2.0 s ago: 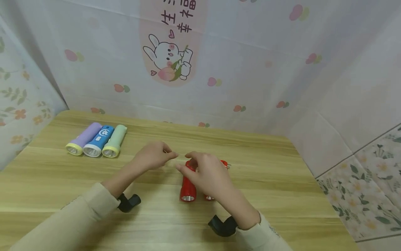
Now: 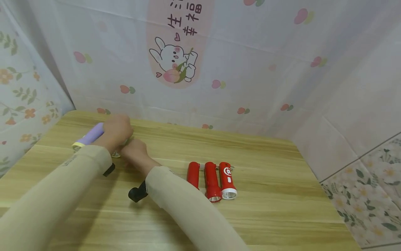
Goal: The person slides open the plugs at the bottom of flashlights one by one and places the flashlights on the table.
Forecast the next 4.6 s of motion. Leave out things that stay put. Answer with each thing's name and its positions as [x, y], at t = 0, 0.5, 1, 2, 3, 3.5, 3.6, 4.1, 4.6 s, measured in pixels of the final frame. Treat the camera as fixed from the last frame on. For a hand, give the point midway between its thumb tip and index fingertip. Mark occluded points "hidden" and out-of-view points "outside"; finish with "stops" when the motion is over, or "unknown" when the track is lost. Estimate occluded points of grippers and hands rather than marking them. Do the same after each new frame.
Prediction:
mint green flashlight: [119, 148] [120, 148] [125, 141] [155, 140] [189, 145] [193, 150] [194, 151] [197, 151] [199, 150]
left hand: [128, 132] [128, 134] [128, 132] [159, 130] [192, 132] [195, 137] [196, 139] [198, 137] [194, 136]

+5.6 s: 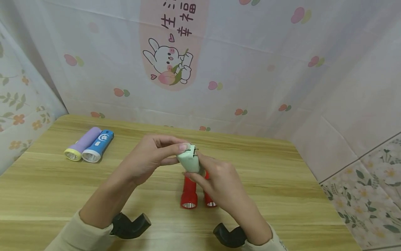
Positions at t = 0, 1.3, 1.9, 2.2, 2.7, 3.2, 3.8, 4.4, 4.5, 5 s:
mint green flashlight: [191, 162] [186, 168] [187, 166] [189, 164] [182, 162] [176, 171] [171, 179] [170, 182] [170, 182] [173, 182]
left hand: [190, 147] [188, 152] [189, 149] [192, 149] [183, 143] [179, 147] [179, 161] [176, 167] stops
right hand: [189, 166] [187, 177] [186, 173] [186, 169] [182, 173] [175, 193] [171, 203] [171, 206] stops

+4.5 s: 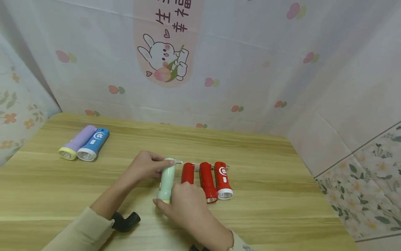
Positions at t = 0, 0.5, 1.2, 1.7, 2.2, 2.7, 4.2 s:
mint green flashlight: [167, 180] [170, 179] [169, 179] [170, 179] [169, 180] [173, 171] [173, 171]
left hand: [173, 165] [174, 166] [174, 170] [173, 173] [173, 171] [169, 171] [95, 124]
right hand: [168, 203] [166, 205] [166, 202] [167, 203] [166, 204] [175, 195] [102, 162]

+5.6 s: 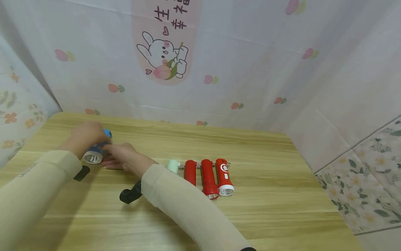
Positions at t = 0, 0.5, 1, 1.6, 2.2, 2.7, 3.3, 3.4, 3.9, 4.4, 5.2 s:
blue flashlight: [98, 148] [106, 147] [117, 146] [133, 148] [147, 152] [168, 150] [184, 151] [184, 152] [185, 153] [186, 154] [187, 159]
right hand: [102, 151] [105, 151] [115, 149] [132, 153] [146, 162] [165, 159] [180, 158] [180, 159] [183, 160] [185, 159] [185, 163]

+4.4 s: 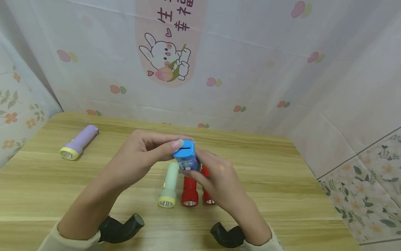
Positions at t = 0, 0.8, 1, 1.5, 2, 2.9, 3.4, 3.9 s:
blue flashlight: [187, 158] [187, 163] [186, 163] [186, 163] [187, 163] [185, 166] [185, 165] [183, 162]
left hand: [189, 143] [188, 152] stops
right hand: [186, 162] [186, 167] [185, 167] [185, 168] [186, 169] [184, 173] [184, 174] [181, 171]

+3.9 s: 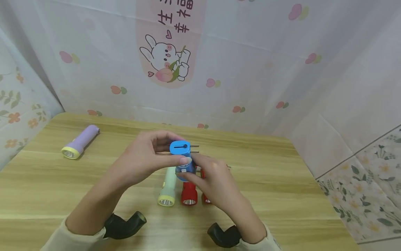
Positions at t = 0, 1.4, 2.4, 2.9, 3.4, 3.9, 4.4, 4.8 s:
blue flashlight: [183, 160] [139, 162] [144, 174] [148, 177] [150, 176] [152, 177] [152, 176] [150, 184]
left hand: [188, 151] [147, 140] [153, 160] [156, 164] [159, 165] [157, 167] [158, 167] [150, 161]
right hand: [181, 170] [138, 183] [140, 197] [144, 198] [145, 194] [145, 194] [145, 194] [150, 190]

